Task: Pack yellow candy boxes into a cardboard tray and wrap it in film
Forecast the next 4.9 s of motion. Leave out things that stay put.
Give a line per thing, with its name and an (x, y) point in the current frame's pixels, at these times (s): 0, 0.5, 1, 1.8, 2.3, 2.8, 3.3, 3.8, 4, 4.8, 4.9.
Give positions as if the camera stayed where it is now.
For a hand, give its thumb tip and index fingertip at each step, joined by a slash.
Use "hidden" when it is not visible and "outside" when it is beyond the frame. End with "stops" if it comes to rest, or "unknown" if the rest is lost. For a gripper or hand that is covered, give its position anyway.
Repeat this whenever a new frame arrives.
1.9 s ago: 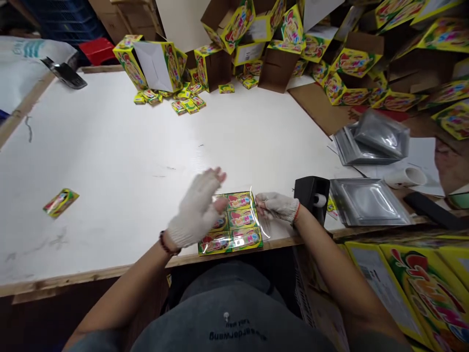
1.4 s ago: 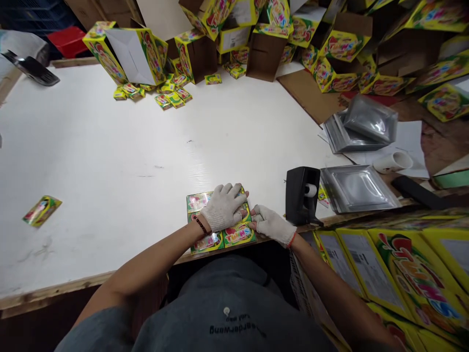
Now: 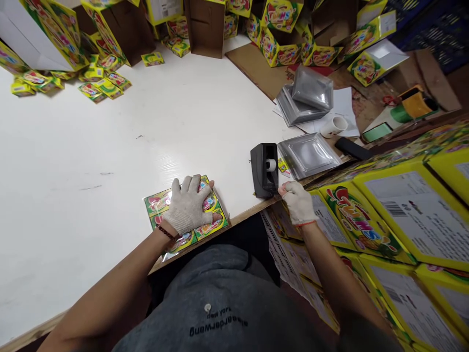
cardboard tray of yellow candy boxes: (187, 217) (187, 216) (188, 216) (188, 216) (192, 183) (190, 180) (189, 176) (188, 177) (191, 176) (193, 178) (193, 179)
clear plastic film cover: (187, 217) (187, 216) (188, 216) (188, 216) (192, 183) (189, 180) (189, 176) (188, 177) (190, 176) (192, 178) (193, 179)
left hand: (219, 216)/(212, 184) (220, 216)/(212, 184) (220, 219)/(212, 186) (202, 207)/(201, 189) (160, 187)/(157, 178) (196, 212)/(201, 209) (196, 206)/(199, 210) (197, 206)/(200, 208) (199, 207)/(201, 208) (198, 212)/(203, 208) (198, 213)/(203, 210)
right hand: (276, 192)/(277, 196) (274, 213)/(279, 218) (218, 203)/(229, 201) (218, 215)/(216, 201) (211, 203)/(195, 197) (233, 206)/(223, 200) (275, 187)/(276, 193) (263, 211)/(266, 220) (238, 213)/(240, 220) (212, 199)/(216, 205) (215, 201)/(214, 199)

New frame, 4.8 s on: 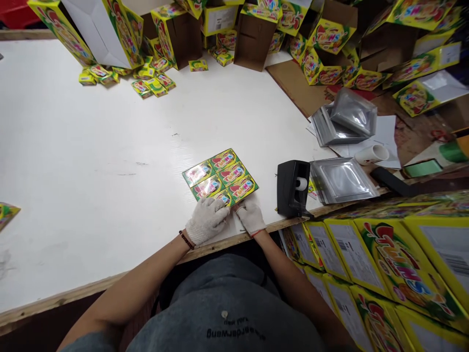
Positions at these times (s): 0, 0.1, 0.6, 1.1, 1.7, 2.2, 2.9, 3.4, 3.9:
cardboard tray of yellow candy boxes: (221, 181) (221, 182) (224, 184) (233, 191) (233, 188) (234, 190) (235, 191) (235, 190) (232, 195)
clear plastic film cover: (221, 181) (221, 182) (224, 184) (233, 191) (233, 188) (234, 190) (235, 191) (235, 190) (232, 195)
left hand: (222, 215)/(227, 213) (222, 217)/(227, 214) (197, 174)/(204, 169) (221, 222)/(222, 218) (228, 221)/(230, 220) (230, 220)/(231, 220) (228, 221)/(230, 223) (239, 226)/(236, 223) (239, 222)/(238, 219)
right hand: (235, 205)/(238, 211) (239, 207)/(237, 205) (218, 228)/(225, 200) (286, 203)/(277, 193) (314, 213)/(314, 220) (303, 219)/(301, 225) (243, 221)/(245, 230) (243, 220)/(245, 231) (244, 229)/(241, 232)

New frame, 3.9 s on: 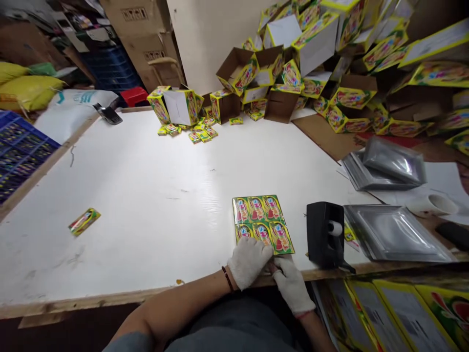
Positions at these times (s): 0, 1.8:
cardboard tray of yellow candy boxes: (262, 227) (263, 209)
clear plastic film cover: (262, 227) (263, 209)
left hand: (268, 257)/(267, 254) (248, 214)/(246, 206)
right hand: (273, 266)/(270, 270) (327, 284)/(330, 293)

